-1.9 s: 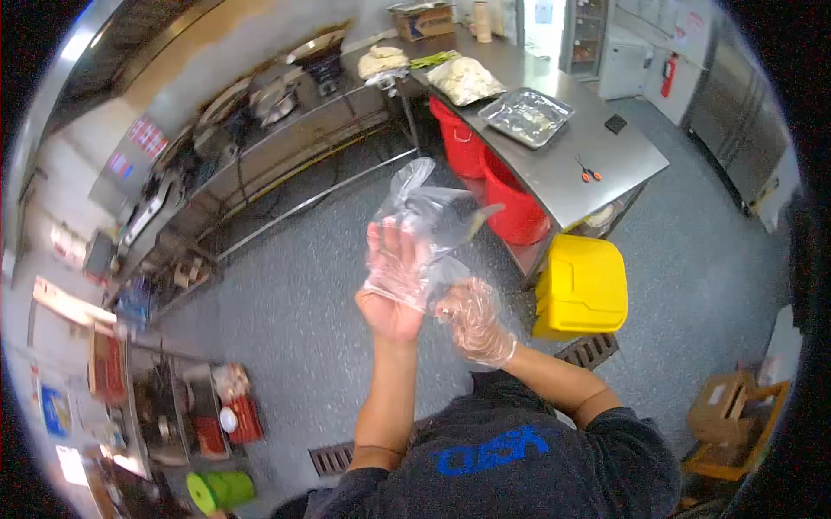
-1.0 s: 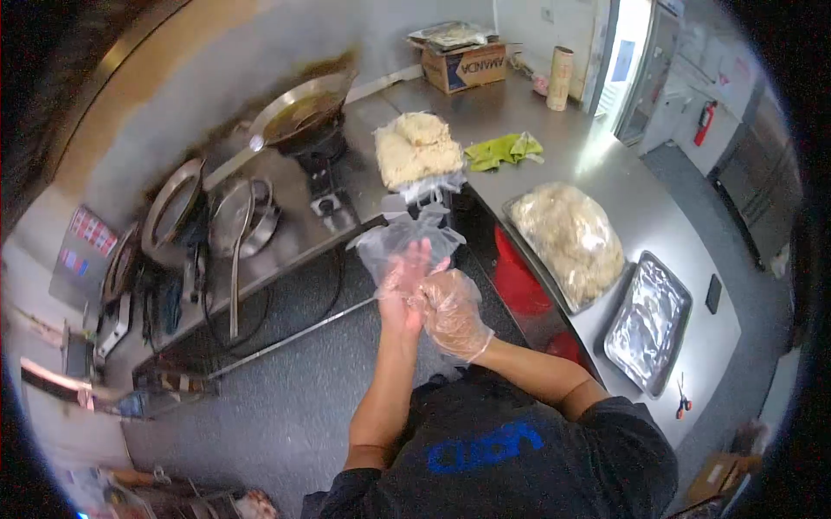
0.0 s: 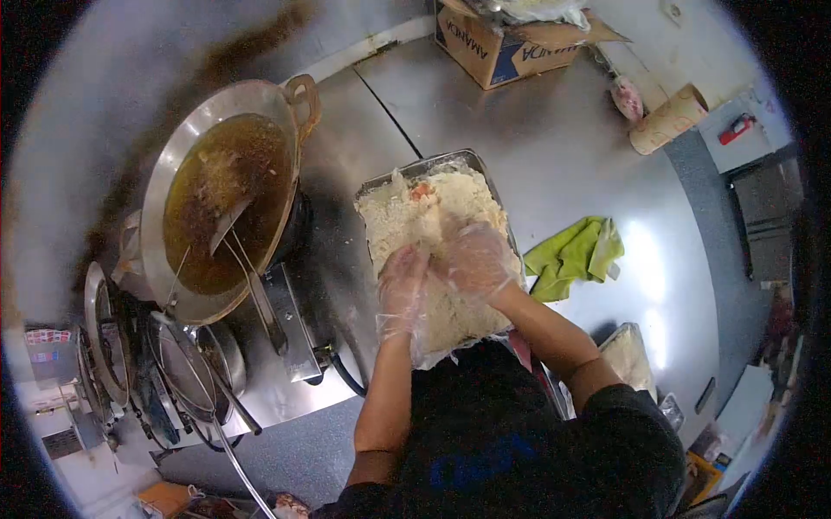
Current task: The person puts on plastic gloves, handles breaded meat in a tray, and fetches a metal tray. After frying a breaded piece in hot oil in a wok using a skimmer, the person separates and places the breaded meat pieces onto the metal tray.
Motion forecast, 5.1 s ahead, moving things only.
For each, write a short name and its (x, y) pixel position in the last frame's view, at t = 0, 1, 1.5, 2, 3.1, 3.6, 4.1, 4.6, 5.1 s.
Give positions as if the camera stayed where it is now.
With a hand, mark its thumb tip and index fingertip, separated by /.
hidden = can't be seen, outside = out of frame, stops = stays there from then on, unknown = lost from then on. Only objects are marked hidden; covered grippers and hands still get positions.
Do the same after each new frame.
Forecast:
breaded meat piece: (439, 240) (448, 234) (460, 232) (451, 234) (450, 227) (451, 229) (452, 227) (451, 224) (448, 214)
left hand: (424, 253)/(415, 248) (457, 236)/(424, 215) (466, 239)/(438, 216) (449, 234)/(432, 219) (430, 219)/(414, 224) (445, 215)/(425, 219) (438, 216)/(439, 212) (441, 220)/(440, 212) (486, 243)/(413, 189)
right hand: (439, 266)/(453, 228) (454, 243)/(457, 222) (461, 245)/(462, 221) (448, 244)/(460, 223) (478, 254)/(470, 226) (471, 254)/(468, 225) (477, 254)/(470, 223) (480, 254)/(474, 221) (483, 250)/(475, 212)

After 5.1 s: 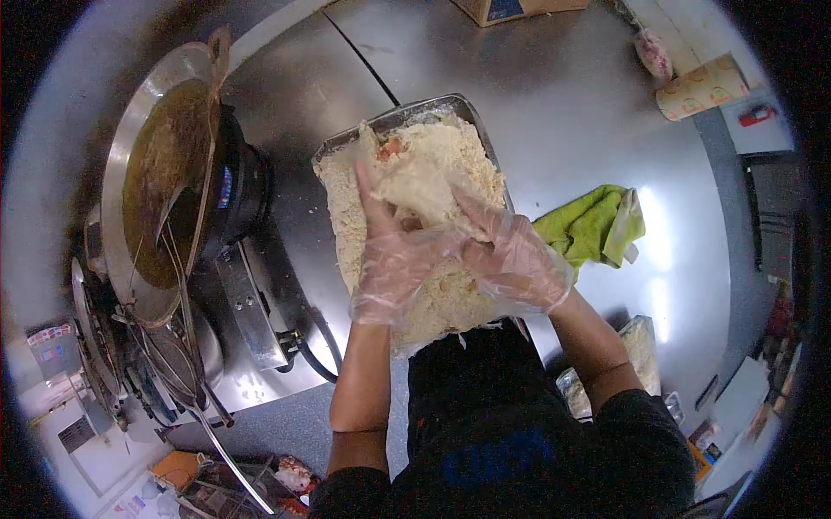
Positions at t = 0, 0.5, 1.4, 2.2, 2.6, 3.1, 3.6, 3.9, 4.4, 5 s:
breaded meat piece: (418, 195) (415, 207) (452, 205) (445, 229) (430, 236) (425, 224) (416, 206) (412, 199) (414, 206) (379, 217)
breaded meat piece: hidden hidden hidden hidden hidden hidden hidden hidden (431, 205) (465, 204)
left hand: (470, 238)/(369, 160) (465, 236)/(388, 180) (475, 250)/(430, 183) (462, 258)/(405, 184) (485, 268)/(401, 175) (436, 268)/(389, 177) (425, 245)/(375, 158) (417, 244)/(364, 154) (412, 248)/(372, 159) (402, 238)/(397, 180)
right hand: (466, 246)/(458, 190) (465, 260)/(452, 207) (457, 258)/(468, 172) (464, 272)/(443, 189) (446, 298)/(417, 199) (434, 273)/(415, 191) (427, 240)/(419, 169) (434, 242)/(425, 161) (433, 255)/(422, 173) (463, 213)/(466, 131)

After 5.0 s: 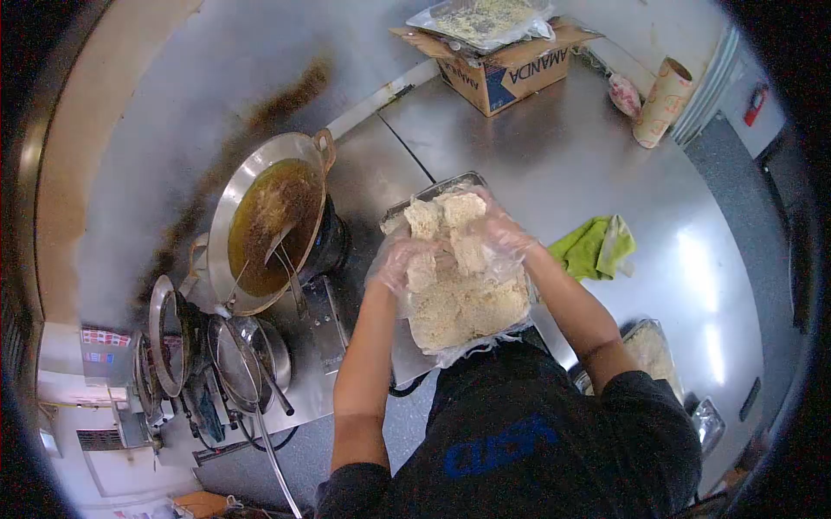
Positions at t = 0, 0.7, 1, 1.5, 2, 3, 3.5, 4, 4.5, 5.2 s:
left hand: (433, 245)/(432, 220) (463, 318)/(466, 290) (569, 498)/(582, 472) outside outside unknown
right hand: (462, 229)/(463, 190) (586, 445)/(560, 427) outside outside outside unknown

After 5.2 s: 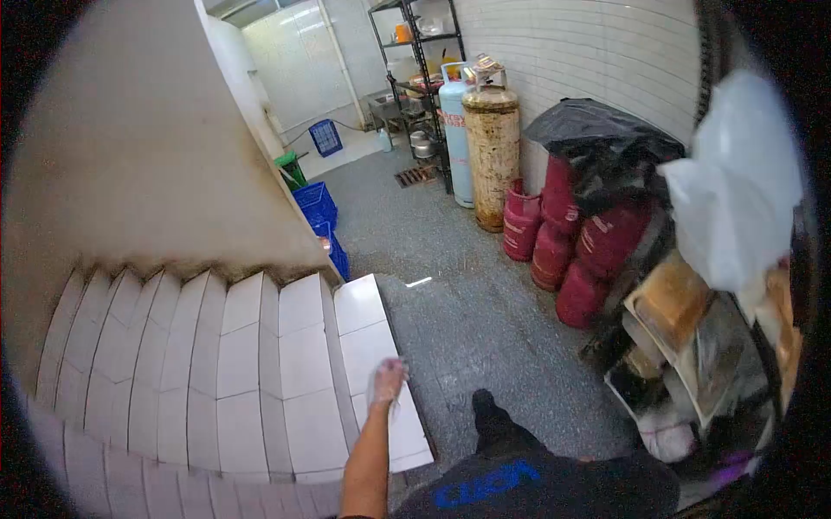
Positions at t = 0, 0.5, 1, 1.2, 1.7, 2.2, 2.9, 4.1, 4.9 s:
left hand: (401, 371)/(401, 369) (382, 319)/(382, 326) (360, 175)/(360, 179) (359, 200)/(358, 199) (351, 159)/(350, 162) (378, 119)/(379, 120) (404, 109)/(405, 111) (401, 100)/(402, 100) (394, 90)/(396, 89)
right hand: (571, 457)/(571, 462) (484, 245)/(487, 250) (455, 211)/(457, 215) (428, 181)/(431, 184) (386, 130)/(388, 133) (400, 109)/(402, 111) (420, 108)/(421, 110) (427, 106)/(427, 104) (418, 107)/(421, 110)

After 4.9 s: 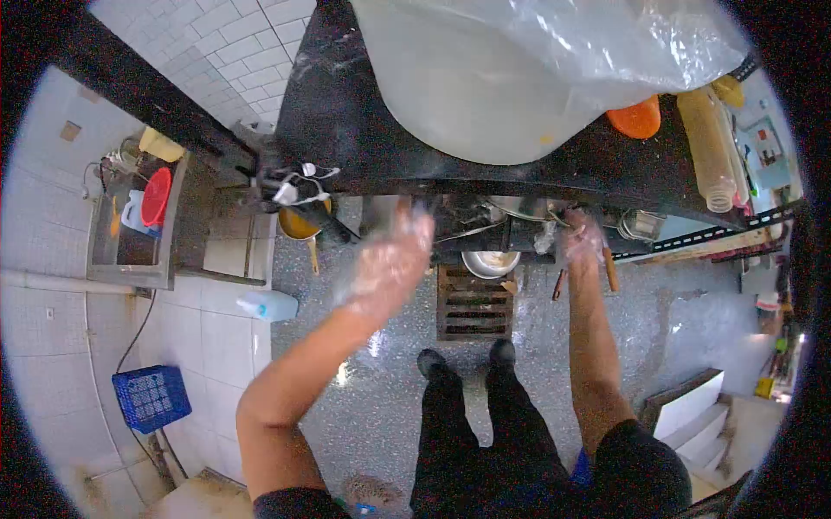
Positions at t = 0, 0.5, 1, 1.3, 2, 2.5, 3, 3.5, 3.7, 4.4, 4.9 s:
empty metal tray: (393, 218) (302, 374) (242, 444) (364, 435) (742, 318) (759, 319) (773, 332) (781, 337) (780, 346) (778, 344) (779, 355)
left hand: (403, 238)/(407, 221) (288, 452)/(282, 432) (244, 501)/(232, 494) outside/(345, 507) (743, 315)/(738, 306) (760, 308)/(757, 307) (774, 325)/(772, 324) (783, 329)/(782, 328) (781, 338)/(780, 336) (779, 338)/(778, 339) (781, 349)/(780, 349)
right hand: (569, 217)/(568, 213) (485, 202)/(478, 204) (503, 193)/(490, 188) (621, 340)/(614, 333) (665, 443)/(660, 445) (713, 392)/(710, 392) (731, 387)/(729, 390) (760, 364)/(759, 368) (756, 371)/(755, 371) (767, 365)/(766, 364) (758, 378)/(757, 379)

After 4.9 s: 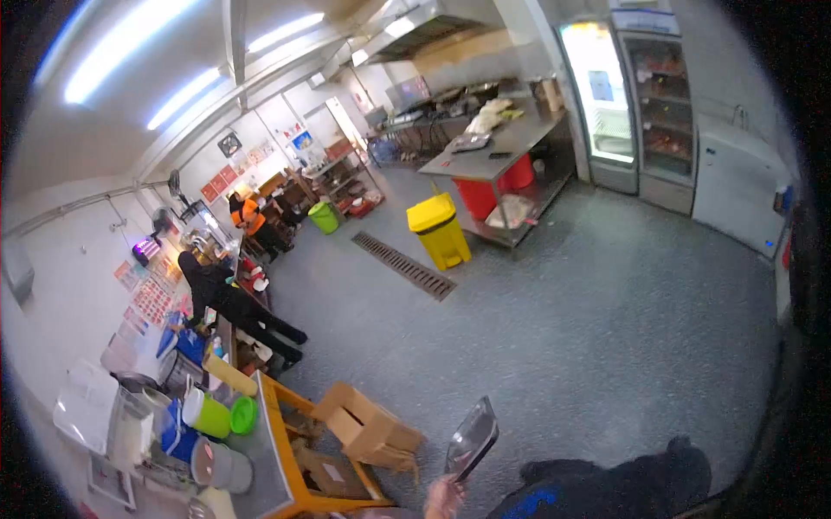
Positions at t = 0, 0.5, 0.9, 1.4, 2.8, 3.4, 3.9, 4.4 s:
empty metal tray: (471, 439) (378, 336) (377, 248) (367, 208) (445, 136) (510, 111) (498, 102) (496, 105)
left hand: (454, 473)/(460, 473) (368, 341)/(371, 343) (361, 247)/(364, 249) (350, 206)/(351, 208) (426, 133)/(427, 134) (439, 131)/(440, 133) (470, 102)/(471, 104) (464, 111)/(464, 112)
right hand: (621, 454)/(621, 452) (473, 326)/(476, 325) (474, 299)/(477, 302) (379, 187)/(382, 193) (434, 136)/(437, 138) (505, 113)/(509, 115) (498, 98)/(501, 97) (478, 85)/(480, 83)

